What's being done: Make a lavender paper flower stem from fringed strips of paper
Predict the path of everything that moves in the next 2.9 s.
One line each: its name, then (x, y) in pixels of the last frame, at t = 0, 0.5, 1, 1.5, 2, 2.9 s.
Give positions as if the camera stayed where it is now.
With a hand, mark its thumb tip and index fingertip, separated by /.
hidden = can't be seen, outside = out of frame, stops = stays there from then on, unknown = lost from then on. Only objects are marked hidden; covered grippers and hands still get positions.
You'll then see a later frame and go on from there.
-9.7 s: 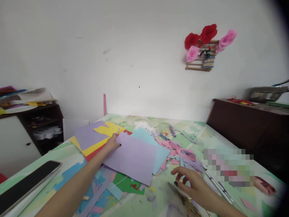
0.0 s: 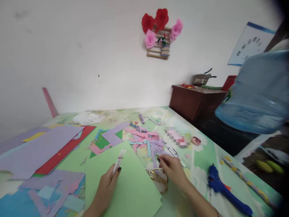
pair of white markers: (119, 163) (124, 167) (161, 139) (166, 144) (174, 136) (147, 134)
bunch of white markers: (174, 154) hidden hidden hidden (174, 135) (147, 134)
left hand: (121, 167)/(118, 175) (129, 174)/(128, 181) (141, 184)/(143, 180) (140, 141)/(143, 139) unknown
right hand: (161, 160)/(158, 163) (159, 156)/(156, 156) (160, 145)/(157, 149) (170, 151)/(170, 149) (175, 141)/(177, 146) (143, 124)/(139, 127)

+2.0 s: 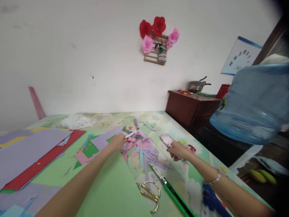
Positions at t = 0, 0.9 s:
pair of white markers: (168, 145) (139, 144)
bunch of white markers: (168, 145) (139, 144)
right hand: (169, 151)/(170, 156) (135, 133)/(131, 136)

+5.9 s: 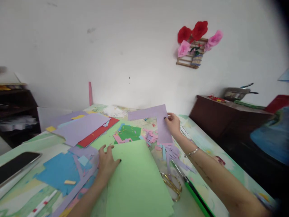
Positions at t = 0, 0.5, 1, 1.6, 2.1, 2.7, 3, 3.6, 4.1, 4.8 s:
light green paper sheets: (135, 178) (129, 181) (134, 194) outside stops
lavender paper piece: (157, 117) (165, 140) (153, 159) (146, 170) (145, 177) (144, 171) (143, 173) (137, 162) (136, 162) (142, 178)
gold scissors: (171, 184) (171, 184) (171, 184) (171, 184) (171, 184) (171, 184) (166, 181) (166, 170) (165, 182) (162, 184)
left hand: (118, 158)/(114, 146) (115, 150)/(113, 145) unknown
right hand: (166, 119)/(165, 115) (176, 153)/(177, 145) (165, 164)/(166, 160) (155, 176)/(157, 172) (155, 172)/(155, 171) (161, 170)/(161, 170) (174, 192)/(174, 186) (163, 181)/(162, 171) (158, 186)/(168, 190) (155, 191)/(167, 192)

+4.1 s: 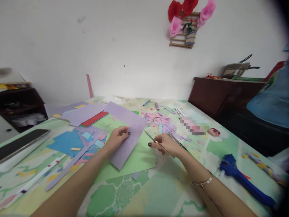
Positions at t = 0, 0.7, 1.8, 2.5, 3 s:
lavender paper piece: (131, 130) (136, 139) (134, 144) (133, 147) (130, 157)
gold scissors: (158, 143) (153, 144) stops
left hand: (130, 134)/(131, 133) (137, 137)/(139, 136) (138, 138)/(141, 137) (140, 141)/(143, 140) (140, 140)/(142, 138)
right hand: (150, 144)/(159, 148) (147, 146)/(158, 148) (146, 147)/(158, 149) (146, 148)/(154, 151) (148, 147)/(155, 150)

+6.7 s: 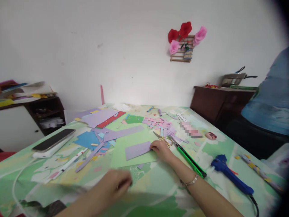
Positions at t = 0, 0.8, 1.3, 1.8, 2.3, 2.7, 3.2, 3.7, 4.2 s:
lavender paper piece: (138, 150) (144, 143) (142, 140) (145, 140) (143, 143) stops
right hand: (154, 147)/(150, 149) (149, 143)/(148, 146) (149, 140)/(147, 141) (153, 138)/(151, 135) (148, 145)/(146, 147) (149, 144)/(146, 145) (149, 146)/(149, 145) (151, 144)/(149, 144) (150, 143)/(151, 144)

